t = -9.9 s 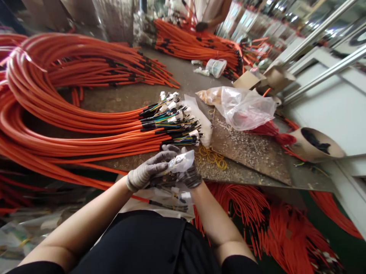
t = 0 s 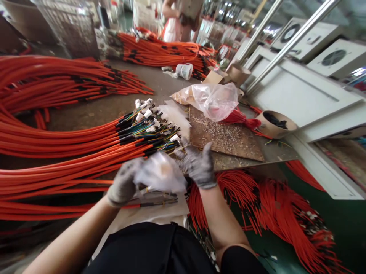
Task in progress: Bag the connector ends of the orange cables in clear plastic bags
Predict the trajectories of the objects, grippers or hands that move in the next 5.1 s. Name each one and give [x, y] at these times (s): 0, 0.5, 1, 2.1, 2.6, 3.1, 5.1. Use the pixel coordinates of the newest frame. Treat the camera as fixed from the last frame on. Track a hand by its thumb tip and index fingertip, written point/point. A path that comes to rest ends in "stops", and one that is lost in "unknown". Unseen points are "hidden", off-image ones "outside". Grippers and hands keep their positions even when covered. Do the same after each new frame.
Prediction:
clear plastic bag: [161, 174] [166, 191] [170, 203] stops
clear plastic bag: hidden hidden [192, 98] [204, 160] [191, 159] [178, 157] [162, 142]
orange cable with connector: [74, 183] [77, 184] [67, 207] [67, 207] [67, 207] [67, 207] hidden
orange cable with connector: hidden hidden [78, 173] [96, 195] [100, 190] [104, 185] hidden
left hand: [147, 158]/[149, 170] [171, 211]/[171, 213] [147, 153]/[151, 150] [179, 165]/[179, 161] unknown

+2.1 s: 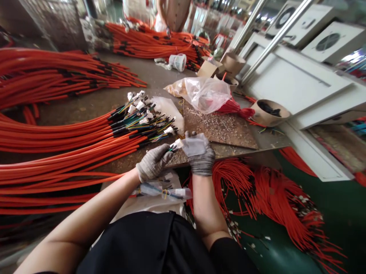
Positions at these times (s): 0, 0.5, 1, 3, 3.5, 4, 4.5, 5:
clear plastic bag: [193, 146] [180, 146] [167, 145] [152, 129] [179, 188] [164, 178] stops
clear plastic bag: hidden hidden hidden hidden hidden hidden [186, 135] [188, 143]
orange cable with connector: [86, 180] [90, 175] [93, 171] hidden [83, 170] [76, 171] stops
orange cable with connector: hidden hidden hidden hidden hidden [74, 165] [90, 156] [95, 167]
yellow rubber band: hidden hidden hidden [142, 156] [154, 168] [164, 178] stops

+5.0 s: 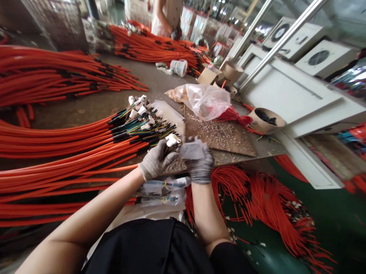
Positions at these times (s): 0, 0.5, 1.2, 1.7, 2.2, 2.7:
clear plastic bag: [192, 151] [183, 152] [175, 136] [161, 133] [160, 137] [156, 135]
orange cable with connector: [94, 174] [85, 176] [91, 177] [88, 176] [81, 178] [77, 178]
yellow rubber band: hidden hidden hidden [170, 150] [166, 152] [161, 150]
left hand: [177, 153]/[175, 146] [162, 155]/[162, 147] [169, 152]/[165, 153] [166, 151]/[162, 149] [165, 156]/[163, 153] [163, 153]/[160, 152]

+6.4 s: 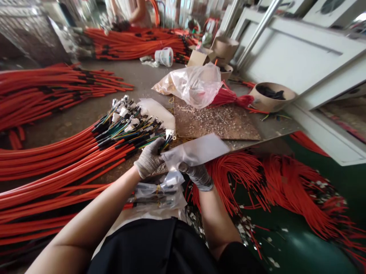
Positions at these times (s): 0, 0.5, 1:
clear plastic bag: [196, 151] [193, 146] [181, 154]
left hand: [175, 154]/[172, 145] [172, 164]/[175, 162] [163, 162]/[165, 156]
right hand: [175, 166]/[180, 158] [202, 136]/[192, 135] [159, 171]/[163, 163]

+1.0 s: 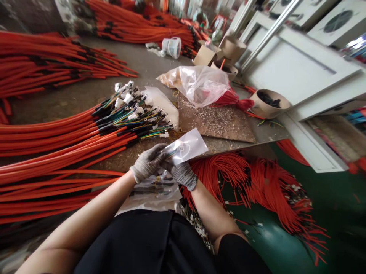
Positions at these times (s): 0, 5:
clear plastic bag: [185, 148] [156, 179]

